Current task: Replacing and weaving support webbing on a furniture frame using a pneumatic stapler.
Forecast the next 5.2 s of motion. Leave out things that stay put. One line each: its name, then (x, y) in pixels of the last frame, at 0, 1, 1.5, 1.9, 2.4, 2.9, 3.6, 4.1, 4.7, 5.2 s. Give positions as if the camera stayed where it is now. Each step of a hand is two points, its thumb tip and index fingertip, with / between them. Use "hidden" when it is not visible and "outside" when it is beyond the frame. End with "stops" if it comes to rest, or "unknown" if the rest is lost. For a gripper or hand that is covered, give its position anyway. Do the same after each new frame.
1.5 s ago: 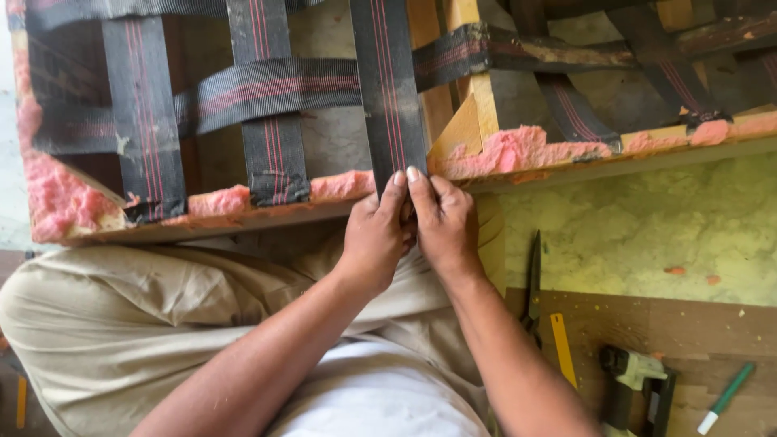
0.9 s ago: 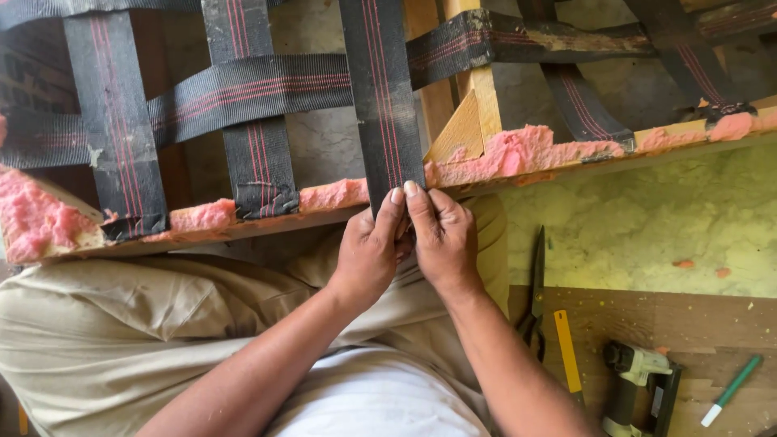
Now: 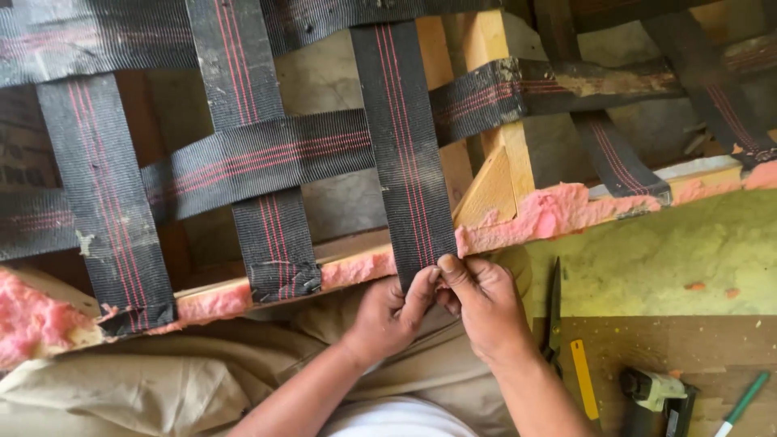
grey pneumatic stapler: (657, 403) (666, 412) (592, 354) (549, 328) (541, 334) (537, 331) (516, 350) (534, 344) (508, 348) (537, 340)
black webbing strap with red stripes: (403, 152) (421, 134) (430, 140) (439, 144) (452, 149) (457, 137) (469, 141) (442, 139) (453, 140) (439, 138)
left hand: (432, 280)/(448, 292) (450, 271)/(469, 272) (456, 271)/(473, 269) (465, 276)/(480, 273) (473, 277)/(473, 283) (475, 278)/(472, 284) (479, 289)/(474, 288) (468, 275)/(474, 274) (473, 279)/(471, 282) (462, 273)/(476, 264)
right hand: (448, 260)/(438, 277) (641, 401)/(661, 408) (616, 368)/(585, 390) (562, 338)/(552, 345) (556, 340)/(557, 383) (558, 341)/(550, 372) (533, 351)/(534, 377) (563, 340)/(542, 342) (525, 339)/(518, 356) (568, 327)/(538, 336)

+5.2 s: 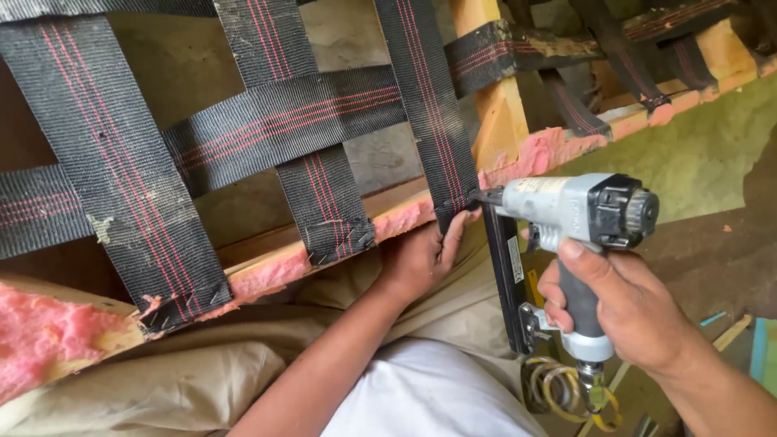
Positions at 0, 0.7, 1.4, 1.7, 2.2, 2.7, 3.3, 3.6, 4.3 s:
grey pneumatic stapler: (569, 249) (586, 279) (537, 264) (556, 241) (568, 234) (550, 246) (536, 243) (534, 239) (554, 237)
black webbing strap with red stripes: (429, 100) (412, 89) (408, 86) (416, 92) (425, 93) (426, 100) (422, 68) stops
left hand: (465, 222)/(472, 213) (455, 246)/(452, 230) (447, 191)/(432, 185) (444, 194)/(430, 188) (421, 191)/(420, 175) (434, 188)/(417, 168) (423, 142)/(406, 146) (429, 145)/(407, 148) (432, 145)/(409, 146)
right hand: (572, 242)/(541, 260) (614, 288)/(583, 316) (571, 275)/(552, 300) (557, 242)/(549, 284) (565, 230)/(561, 278) (542, 254)/(542, 302) (533, 247)/(536, 301) (520, 249)/(534, 304) (554, 239)/(560, 298)

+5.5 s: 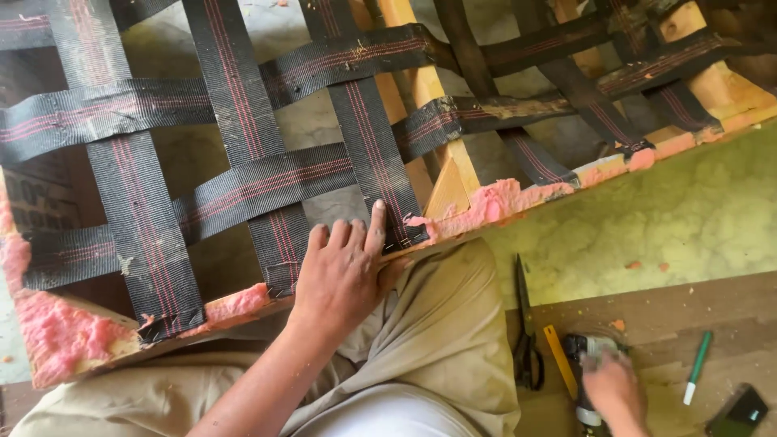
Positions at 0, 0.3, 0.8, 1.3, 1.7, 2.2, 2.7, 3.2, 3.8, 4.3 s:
grey pneumatic stapler: (591, 370) (619, 349) stops
wooden furniture frame with webbing: (437, 134) (437, 134) (418, 127) (433, 108) (429, 117) (433, 123) (475, 127) (462, 130) stops
black webbing strap with red stripes: (527, 153) (527, 153) (527, 153) (527, 153) (527, 153) (527, 153) (527, 153) (532, 140) (447, 164) (414, 177)
left hand: (401, 263)/(373, 203) (331, 281)/(308, 223) (311, 276)/(269, 229) (299, 256)/(235, 195) (285, 253)/(233, 180) (291, 267)/(235, 189) (359, 249)/(327, 209) (554, 178)/(518, 180) (468, 195)/(452, 200) (423, 194)/(415, 196)
right hand: (585, 353)/(601, 343) (548, 242)/(586, 195) (544, 201)/(555, 178) (547, 188)/(549, 176) (515, 205)/(542, 176) (517, 211)/(535, 168) (539, 187)/(540, 196) (582, 207)/(578, 194) (569, 417)/(586, 397) (599, 376)/(624, 369)

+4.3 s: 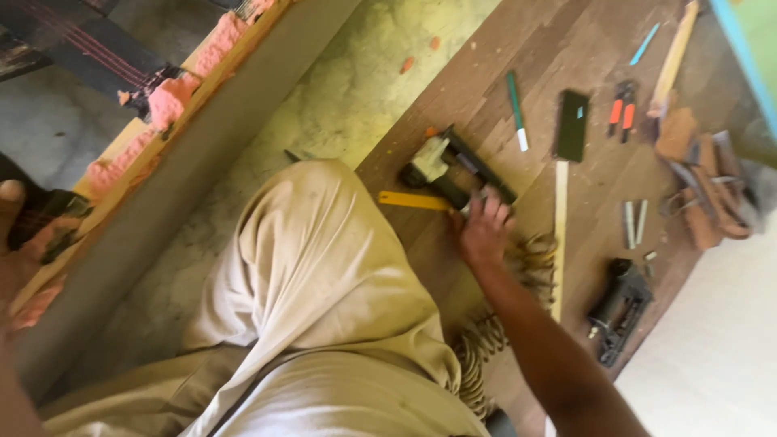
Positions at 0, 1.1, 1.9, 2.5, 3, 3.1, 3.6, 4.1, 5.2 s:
black scissors: (295, 157) (400, 123) (183, 88) (219, 72) (407, 195) (426, 208) stops
black webbing strap with red stripes: (22, 200) (1, 110) outside outside outside outside outside outside (16, 120)
left hand: (44, 215)/(51, 219) (1, 121)/(3, 121) outside outside/(8, 146) outside/(42, 144) outside/(51, 155) (12, 148)/(69, 162) (43, 156)/(107, 205) (94, 187)/(139, 217)
right hand: (444, 220)/(465, 197) (405, 188)/(421, 175) (247, 96)/(236, 37) (284, 102)/(295, 63) (427, 234)/(428, 219) (419, 203)/(416, 184) (16, 139)/(74, 180) (77, 161)/(95, 173) (103, 168)/(140, 201)

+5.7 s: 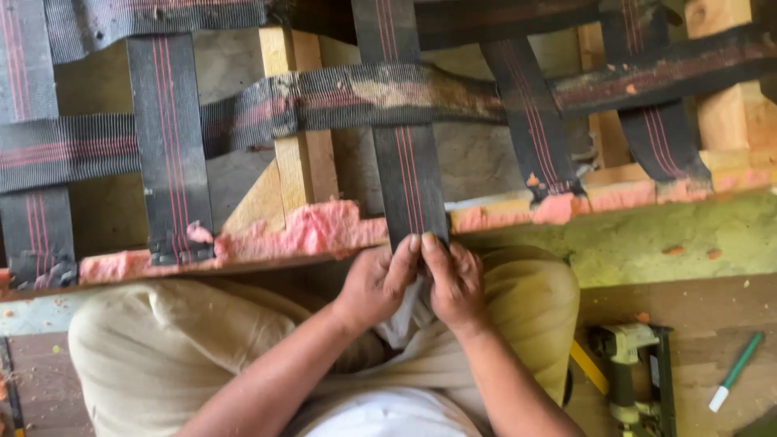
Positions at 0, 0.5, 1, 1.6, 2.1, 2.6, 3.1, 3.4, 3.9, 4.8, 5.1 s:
grey pneumatic stapler: (631, 371) (631, 371) (642, 348) (716, 357) (529, 285) (498, 281) (476, 281) (455, 292) (479, 287) (514, 285) (507, 285)
black webbing strap with red stripes: (407, 164) (409, 177) (399, 176) (419, 171) (427, 160) (424, 157) (431, 155) (435, 151) (436, 154) (428, 157) (430, 157)
left hand: (414, 252)/(418, 276) (423, 265)/(426, 280) (417, 258)/(416, 277) (433, 254)/(434, 269) (441, 247)/(437, 263) (441, 246)/(437, 258) (442, 246)/(438, 257) (445, 252)/(441, 256) (448, 245)/(443, 255) (447, 243)/(439, 261) (448, 245)/(439, 263)
right hand: (427, 250)/(424, 261) (435, 254)/(423, 275) (652, 356)/(667, 356) (739, 353)/(701, 354) (548, 298)/(517, 346) (532, 286)/(502, 342) (506, 290)/(490, 346) (489, 298)/(475, 347) (502, 297)/(493, 347) (561, 287)/(530, 343) (547, 286)/(517, 333)

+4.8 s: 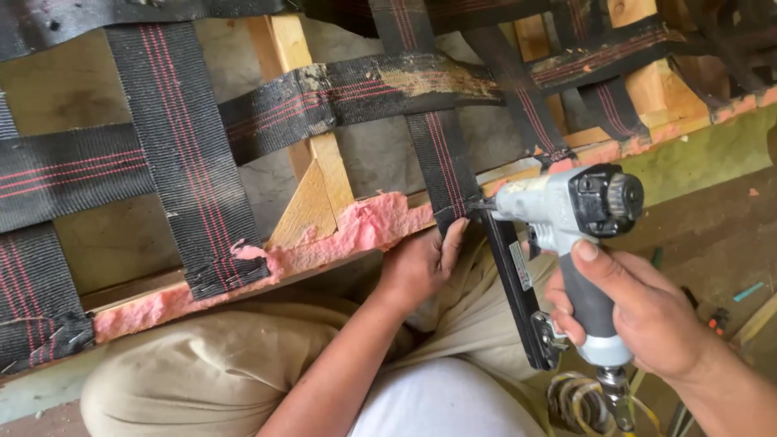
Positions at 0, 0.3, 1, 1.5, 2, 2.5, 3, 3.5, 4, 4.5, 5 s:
grey pneumatic stapler: (565, 245) (561, 246) (536, 254) (627, 371) (563, 419) (577, 417) (558, 422) (548, 412) (654, 294) (553, 246) (543, 265)
black webbing strap with red stripes: (439, 149) (440, 149) (440, 151) (437, 158) (428, 156) (417, 162) (420, 167) (435, 162) (441, 154) (437, 143) (446, 148)
left hand: (463, 228)/(450, 248) (463, 230)/(449, 250) (458, 232)/(452, 238) (458, 258)/(447, 252) (447, 215)/(435, 209) (432, 220)/(437, 207) (431, 225)/(445, 208) (444, 228)/(453, 204) (450, 221)/(457, 195) (448, 218)/(456, 190) (443, 220)/(458, 190)
right hand: (592, 243)/(563, 298) (579, 245)/(551, 292) (555, 258)/(536, 307) (600, 359)/(606, 368) (530, 430)/(569, 409) (529, 333)/(537, 323) (545, 390)/(560, 383) (522, 436)/(548, 421) (683, 292)/(609, 280) (595, 230)/(537, 255) (576, 243)/(517, 262)

